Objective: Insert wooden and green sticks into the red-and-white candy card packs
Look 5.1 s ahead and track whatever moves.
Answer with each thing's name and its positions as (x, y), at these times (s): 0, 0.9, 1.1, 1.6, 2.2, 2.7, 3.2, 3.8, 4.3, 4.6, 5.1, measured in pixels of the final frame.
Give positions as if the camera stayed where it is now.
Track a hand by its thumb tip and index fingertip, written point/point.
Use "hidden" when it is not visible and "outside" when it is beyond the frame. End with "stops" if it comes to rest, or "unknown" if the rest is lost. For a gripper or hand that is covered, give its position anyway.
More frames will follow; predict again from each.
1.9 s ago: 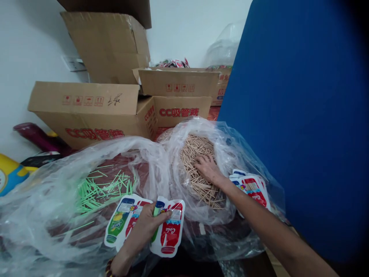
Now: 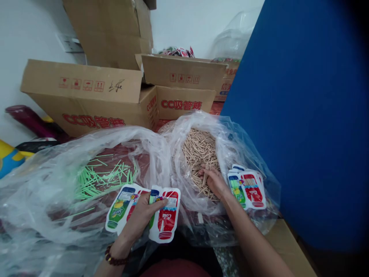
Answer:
red-and-white candy card pack: (164, 214) (161, 214) (162, 215) (162, 214) (163, 214) (168, 213) (170, 214) (186, 207) (192, 207) (194, 210) (196, 210)
bunch of wooden sticks: (206, 172) (204, 181) (206, 181) (199, 172) (206, 177) (208, 173) (205, 180) (198, 183) (222, 174) (215, 178) (214, 178)
left hand: (168, 201)/(166, 204) (165, 201)/(163, 205) (166, 201)/(164, 204) (169, 202)/(166, 206) (169, 202)/(167, 205) (174, 202)/(170, 204) (177, 202)/(173, 204) (193, 197)/(191, 194) (195, 199)/(192, 203) (197, 200)/(194, 203) (200, 199)/(199, 198)
right hand: (205, 171)/(203, 167) (211, 184)/(203, 183) (210, 183)/(206, 184) (203, 176)/(197, 178) (203, 179)/(202, 176) (207, 171)/(206, 171) (204, 177)/(202, 181) (195, 187)/(197, 192) (222, 167)/(219, 166) (217, 171)/(213, 171) (214, 171)/(211, 172)

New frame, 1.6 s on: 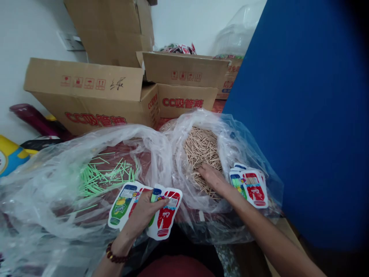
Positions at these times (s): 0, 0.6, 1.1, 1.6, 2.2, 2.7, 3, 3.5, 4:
red-and-white candy card pack: (163, 212) (164, 211) (167, 211) (169, 211) (182, 205) (187, 206) (189, 208) (191, 208) (194, 202)
bunch of wooden sticks: (200, 170) (207, 175) (210, 172) (206, 178) (200, 181) (224, 172) (217, 176) stops
left hand: (170, 200)/(167, 203) (170, 200)/(169, 203) (175, 199)/(172, 201) (178, 199)/(174, 202) (194, 195)/(192, 192) (196, 197)/(193, 201) (199, 198)/(195, 201) (202, 197)/(200, 195) (203, 192)/(202, 192)
right hand: (205, 174)/(199, 176) (205, 177)/(204, 174) (208, 170)/(207, 169) (206, 175)/(203, 179) (196, 185)/(198, 190) (224, 165)/(220, 165) (219, 169)/(215, 169) (216, 170)/(212, 170) (216, 172)/(211, 171)

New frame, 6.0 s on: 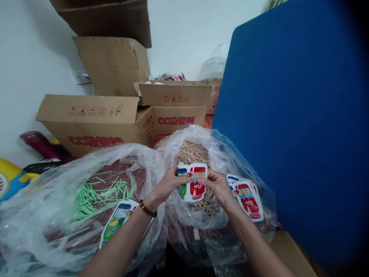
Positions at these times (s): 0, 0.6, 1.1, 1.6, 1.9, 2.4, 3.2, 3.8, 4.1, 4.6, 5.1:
red-and-white candy card pack: (192, 182) (242, 200) stops
red-and-white candy card pack: (119, 222) (119, 222) (119, 222) (119, 222) (119, 222) (119, 222) (119, 222) (117, 228) (116, 227) (108, 224) (106, 227)
bunch of green sticks: hidden hidden hidden hidden hidden (110, 195) (112, 187) (117, 190) (114, 190) (120, 185) (113, 192)
left hand: (194, 179)/(191, 172) (221, 202)/(222, 188) (122, 209)/(122, 206) (121, 220)/(115, 217) (120, 220)/(114, 217) (120, 221)/(114, 217) (118, 220)/(113, 217) (113, 217)/(112, 217) (113, 214)/(110, 220) (102, 212)/(105, 216) (108, 210)/(108, 217)
right hand: (198, 180)/(198, 176) (249, 190)/(249, 190) (215, 188)/(211, 183) (124, 190)/(128, 192) (118, 198)/(125, 195) (109, 209)/(112, 203) (107, 193)/(110, 195) (112, 195)/(113, 198) (109, 196)/(109, 198) (114, 186)/(117, 187) (112, 199)/(113, 202)

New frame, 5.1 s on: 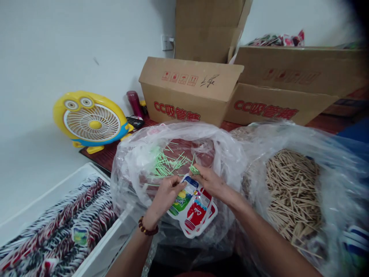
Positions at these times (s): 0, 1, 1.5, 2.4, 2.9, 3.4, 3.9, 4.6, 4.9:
red-and-white candy card pack: (192, 203) (189, 213) (197, 216) (209, 203) (206, 192) (218, 200) (230, 207) (249, 226) (246, 230)
bunch of green sticks: (194, 169) (198, 165) (206, 167) hidden hidden hidden hidden hidden hidden
left hand: (187, 184)/(184, 189) (181, 191)/(181, 199) (187, 188)/(186, 198) (196, 178)/(197, 183) (198, 176)/(200, 180) (215, 193)/(214, 189) (228, 198)/(226, 194) (261, 218)/(246, 205) (258, 224)/(250, 225)
right hand: (192, 176)/(193, 179) (194, 161)/(195, 161) (203, 162)/(203, 162) (208, 183)/(198, 167) (213, 185)/(214, 191) (225, 190)/(222, 191) (239, 194)/(240, 199) (255, 209)/(253, 211) (254, 214)/(255, 219)

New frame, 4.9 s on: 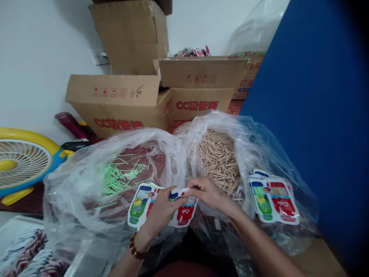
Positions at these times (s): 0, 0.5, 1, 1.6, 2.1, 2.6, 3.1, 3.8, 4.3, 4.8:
red-and-white candy card pack: (182, 207) (194, 213) (188, 215) (182, 216) (184, 217) (186, 219) (193, 219) (208, 221) (204, 211) (205, 204)
bunch of wooden sticks: hidden hidden hidden (221, 180) (223, 173) (222, 180) (231, 177) (219, 182) (215, 183) (207, 194)
left hand: (187, 198)/(184, 201) (197, 204)/(193, 211) (190, 204)/(187, 210) (185, 203)/(183, 208) (187, 204)/(184, 209) (189, 205)/(187, 210) (197, 206)/(195, 212) (210, 208)/(209, 208) (207, 200)/(206, 197) (205, 191)/(205, 192)
right hand: (186, 192)/(188, 196) (211, 176)/(209, 179) (218, 184)/(218, 179) (226, 185)/(219, 183) (222, 175)/(219, 174) (219, 180)/(217, 179) (230, 174)/(228, 172) (220, 179)/(218, 177) (212, 185)/(207, 182) (212, 192)/(204, 176)

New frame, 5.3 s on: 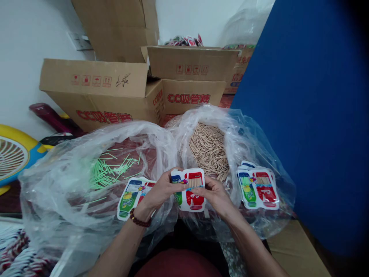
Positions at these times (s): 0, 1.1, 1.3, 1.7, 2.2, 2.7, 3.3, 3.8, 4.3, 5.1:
red-and-white candy card pack: (189, 189) (189, 196) (190, 198) (214, 192) (260, 188) (255, 192) hidden hidden hidden hidden
red-and-white candy card pack: (137, 198) (137, 198) (137, 198) (137, 198) (137, 198) (138, 200) (138, 202) (133, 206) (133, 207) (133, 202)
bunch of green sticks: hidden hidden hidden hidden hidden hidden hidden hidden (100, 182) (127, 164)
left hand: (190, 186)/(186, 178) (188, 184)/(188, 181) (190, 186)/(190, 187) (198, 190)/(199, 182) (180, 188)/(183, 184) unknown
right hand: (193, 190)/(191, 179) (196, 193)/(195, 188) (193, 195)/(189, 186) (221, 189)/(217, 184) (263, 179)/(274, 171) (185, 180)/(180, 178) (145, 178)/(145, 179) (98, 182)/(105, 178) (101, 183)/(104, 184) (123, 168)/(125, 167)

